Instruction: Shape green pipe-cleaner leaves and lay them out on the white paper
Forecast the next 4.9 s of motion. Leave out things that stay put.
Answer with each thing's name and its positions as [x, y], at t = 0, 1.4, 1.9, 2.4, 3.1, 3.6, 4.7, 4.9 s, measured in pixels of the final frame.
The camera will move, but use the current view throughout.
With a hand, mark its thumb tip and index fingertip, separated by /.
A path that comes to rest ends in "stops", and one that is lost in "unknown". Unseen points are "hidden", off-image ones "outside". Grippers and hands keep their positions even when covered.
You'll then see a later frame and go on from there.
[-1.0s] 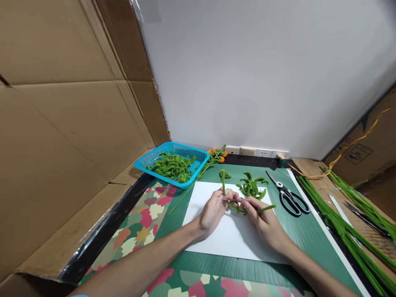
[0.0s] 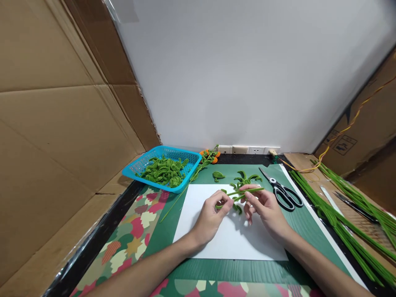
long green pipe cleaner: [239, 196] [238, 203] [237, 200] [239, 202] [239, 208] stops
left hand: [234, 199]/[231, 208] [230, 198]/[222, 216] [229, 193]/[223, 211] [232, 198]/[226, 216] [237, 206]/[240, 208] [235, 205]/[243, 213] [234, 203]/[233, 216] [234, 197]/[226, 210]
right hand: [245, 193]/[239, 191] [244, 198]/[242, 199] [245, 194]/[243, 197] [248, 193]/[244, 193] [248, 192]/[242, 197] [247, 193]/[241, 200] stops

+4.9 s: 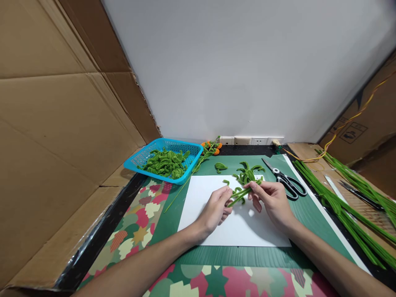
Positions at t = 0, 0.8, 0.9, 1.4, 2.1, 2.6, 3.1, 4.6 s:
long green pipe cleaner: [240, 196] [245, 192] [245, 193] [245, 193] [249, 189] [269, 175] [251, 187] [248, 188]
left hand: [236, 187]/[228, 199] [239, 191]/[233, 208] [240, 192]/[231, 207] [237, 191]/[230, 210] [236, 191]/[227, 208] [232, 187]/[227, 204] [235, 191]/[228, 207] [242, 194]/[238, 197]
right hand: [250, 183]/[244, 190] [253, 181]/[246, 189] [253, 181]/[247, 190] [253, 180]/[253, 197] [259, 176]/[257, 189] [286, 162]/[282, 168] [263, 175]/[259, 183] [248, 192]/[244, 195]

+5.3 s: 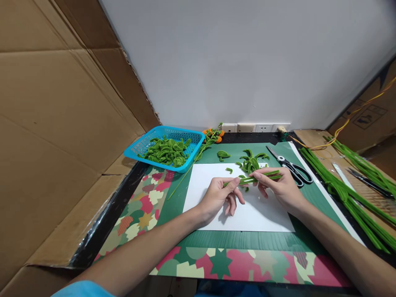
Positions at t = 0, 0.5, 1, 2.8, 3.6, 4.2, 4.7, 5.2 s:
long green pipe cleaner: [251, 179] [249, 179] [252, 181] [242, 183] [249, 188] [245, 180] [250, 178] [255, 174]
left hand: [241, 177]/[243, 198] [238, 174]/[234, 180] [244, 181]/[238, 183] [232, 177]/[233, 192] [238, 179]/[228, 195] [227, 170]/[229, 188] [229, 172]/[236, 175] [232, 170]/[234, 177]
right hand: [254, 175]/[250, 179] [253, 175]/[253, 179] [252, 180]/[260, 183] [241, 186]/[238, 181] [241, 188]/[248, 207] [244, 181]/[244, 199] [249, 172]/[248, 191] [255, 166]/[253, 182]

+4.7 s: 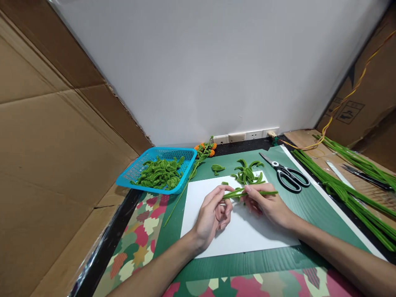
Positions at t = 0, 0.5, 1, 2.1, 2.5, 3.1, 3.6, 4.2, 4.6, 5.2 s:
long green pipe cleaner: [247, 193] [252, 188] [253, 188] [266, 204] [267, 206] [266, 203] stops
left hand: [226, 189]/[233, 190] [228, 187]/[231, 193] [228, 188]/[226, 205] [233, 191]/[226, 211] [234, 192]/[223, 211] [232, 192]/[225, 211] [232, 192]/[225, 210] stops
right hand: [245, 187]/[248, 207] [250, 180]/[251, 196] [253, 179]/[252, 196] [248, 201]/[250, 208] [247, 201]/[250, 211] [247, 199]/[250, 211] stops

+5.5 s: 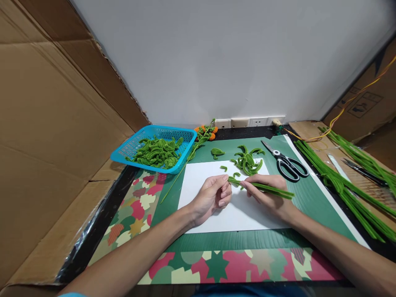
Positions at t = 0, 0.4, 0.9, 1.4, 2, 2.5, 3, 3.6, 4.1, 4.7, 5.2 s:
long green pipe cleaner: [260, 187] [260, 186] [261, 184] [261, 187] [261, 186] [260, 186] [255, 182] [244, 175] [240, 176] stops
left hand: [232, 175]/[223, 190] [231, 175]/[223, 191] [230, 175]/[223, 190] [230, 174]/[219, 191] [230, 174]/[219, 193] [232, 176]/[221, 193] [238, 180]/[236, 191] [237, 179]/[237, 187] [232, 176]/[234, 178] [231, 175]/[232, 175] [234, 177]/[234, 180]
right hand: [244, 183]/[245, 192] [243, 182]/[245, 192] [244, 181]/[245, 190] [244, 183]/[245, 192] [245, 183]/[246, 192] [244, 183]/[246, 192] [239, 179]/[242, 189] [246, 170]/[249, 178] [243, 174]/[244, 183] [241, 179]/[244, 184] [241, 179]/[244, 184]

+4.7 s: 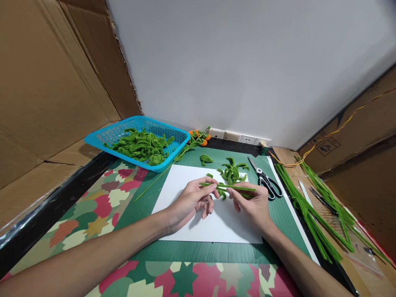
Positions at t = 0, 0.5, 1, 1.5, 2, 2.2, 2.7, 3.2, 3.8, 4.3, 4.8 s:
long green pipe cleaner: [227, 187] [228, 188] [228, 192] [229, 193] [230, 194] [229, 194] [226, 191] [228, 195] stops
left hand: [219, 184]/[219, 185] [222, 188]/[220, 190] [223, 187]/[220, 195] [223, 190]/[219, 196] [224, 191]/[218, 201] [224, 192]/[217, 201] [224, 191]/[215, 195] [223, 191]/[214, 203] [223, 189]/[221, 197] [225, 191]/[218, 199] [224, 192]/[217, 198]
right hand: [228, 190]/[229, 197] [228, 190]/[229, 196] [224, 201]/[225, 184] [226, 197]/[225, 193] [224, 199]/[224, 193] [226, 194]/[225, 197] [228, 192]/[226, 193] [223, 197]/[220, 197] [226, 194]/[223, 200] [226, 196]/[221, 200] [226, 196]/[220, 200]

